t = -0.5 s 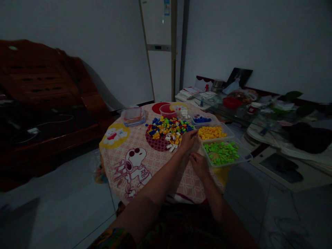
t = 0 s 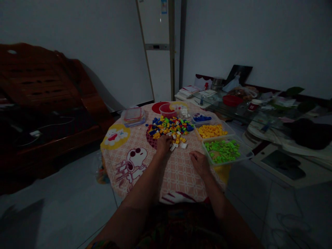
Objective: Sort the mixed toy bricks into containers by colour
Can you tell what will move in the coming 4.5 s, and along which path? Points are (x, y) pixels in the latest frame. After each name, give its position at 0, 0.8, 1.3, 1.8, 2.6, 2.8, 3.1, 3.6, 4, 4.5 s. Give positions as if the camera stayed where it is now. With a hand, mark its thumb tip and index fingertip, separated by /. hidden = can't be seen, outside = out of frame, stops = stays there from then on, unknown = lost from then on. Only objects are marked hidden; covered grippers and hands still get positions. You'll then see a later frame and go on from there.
left hand: (170, 140)/(173, 138) (180, 137)/(182, 135) (182, 130)/(186, 125) (144, 141)/(146, 138) (146, 142)/(149, 140) stops
right hand: (191, 155)/(188, 156) (191, 155)/(188, 156) (191, 155)/(187, 156) (189, 144)/(186, 145) (194, 129)/(195, 128) (198, 128)/(198, 126) (190, 135)/(188, 135) (188, 136)/(188, 135) (190, 133)/(190, 132) (195, 129)/(196, 127)

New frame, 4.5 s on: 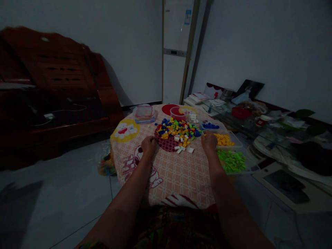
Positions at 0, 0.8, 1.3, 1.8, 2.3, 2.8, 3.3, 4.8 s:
right hand: (204, 135)/(204, 133) (179, 138)/(182, 138) (209, 134)/(207, 134) (191, 136)/(190, 137) (185, 139)/(183, 139) (188, 137)/(188, 138) (217, 134)/(217, 132) (218, 139)/(218, 136)

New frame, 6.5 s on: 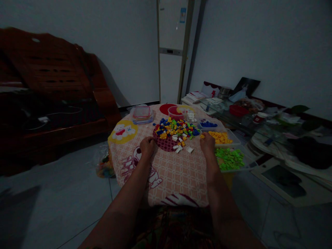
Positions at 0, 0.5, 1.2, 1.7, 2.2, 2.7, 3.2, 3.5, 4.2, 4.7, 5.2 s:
small yellow brick: hidden (183, 144) (182, 144) (204, 134) hidden hidden hidden hidden hidden hidden hidden
small yellow brick: hidden hidden hidden (183, 144) (183, 144) (182, 143) (192, 138) hidden hidden hidden hidden
right hand: (202, 139)/(200, 134) (207, 135)/(206, 132) (182, 143)/(182, 138) (204, 136)/(204, 131) (199, 138)/(198, 136) (182, 144)/(183, 144) (193, 140)/(193, 140) (212, 136)/(211, 136) (176, 147)/(176, 146) (181, 146)/(181, 142) (208, 137)/(209, 133)

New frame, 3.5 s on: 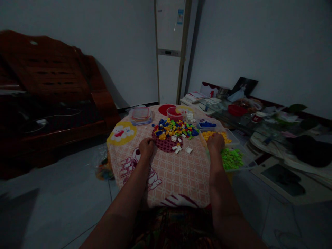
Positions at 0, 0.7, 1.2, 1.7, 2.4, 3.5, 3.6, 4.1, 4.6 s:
left hand: (151, 142)/(155, 140) (152, 142)/(155, 140) (151, 142)/(155, 140) (152, 142)/(155, 140) (152, 142)/(155, 140) (152, 143)/(156, 140) (151, 142)/(155, 139) (144, 126)/(146, 122) (148, 129)/(148, 127)
right hand: (211, 136)/(211, 136) (175, 147)/(175, 146) (180, 146)/(180, 143) (207, 137)/(208, 133) (187, 148)/(187, 143) (186, 135)/(185, 137) (186, 137)/(184, 138) (185, 138)/(185, 138) (191, 113)/(191, 111)

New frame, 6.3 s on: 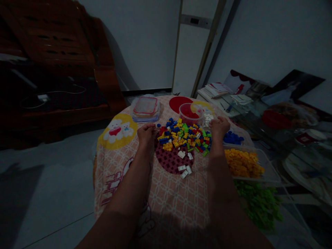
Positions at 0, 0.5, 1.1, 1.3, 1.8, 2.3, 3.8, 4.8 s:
right hand: (212, 122)/(214, 118) (188, 146)/(187, 148) (182, 153)/(180, 152) (176, 154)/(177, 152) (182, 149)/(182, 151) unknown

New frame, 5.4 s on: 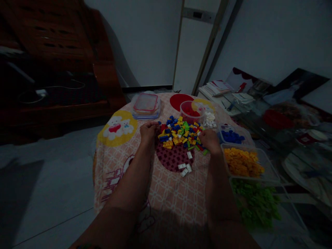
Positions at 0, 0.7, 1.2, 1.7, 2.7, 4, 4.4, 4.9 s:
white brick: (184, 172) (184, 172) (184, 169) (178, 159) stops
white brick: (182, 166) (182, 166) (181, 165) (184, 151) stops
white brick: (189, 168) (189, 168) (188, 161) (188, 154) (188, 147) (187, 146) (201, 134) hidden
white brick: (189, 155) (189, 155) (189, 155) (189, 148) hidden hidden hidden hidden
right hand: (201, 136)/(199, 140) (196, 136)/(196, 135) (183, 173)/(180, 161) (186, 157)/(185, 149) unknown

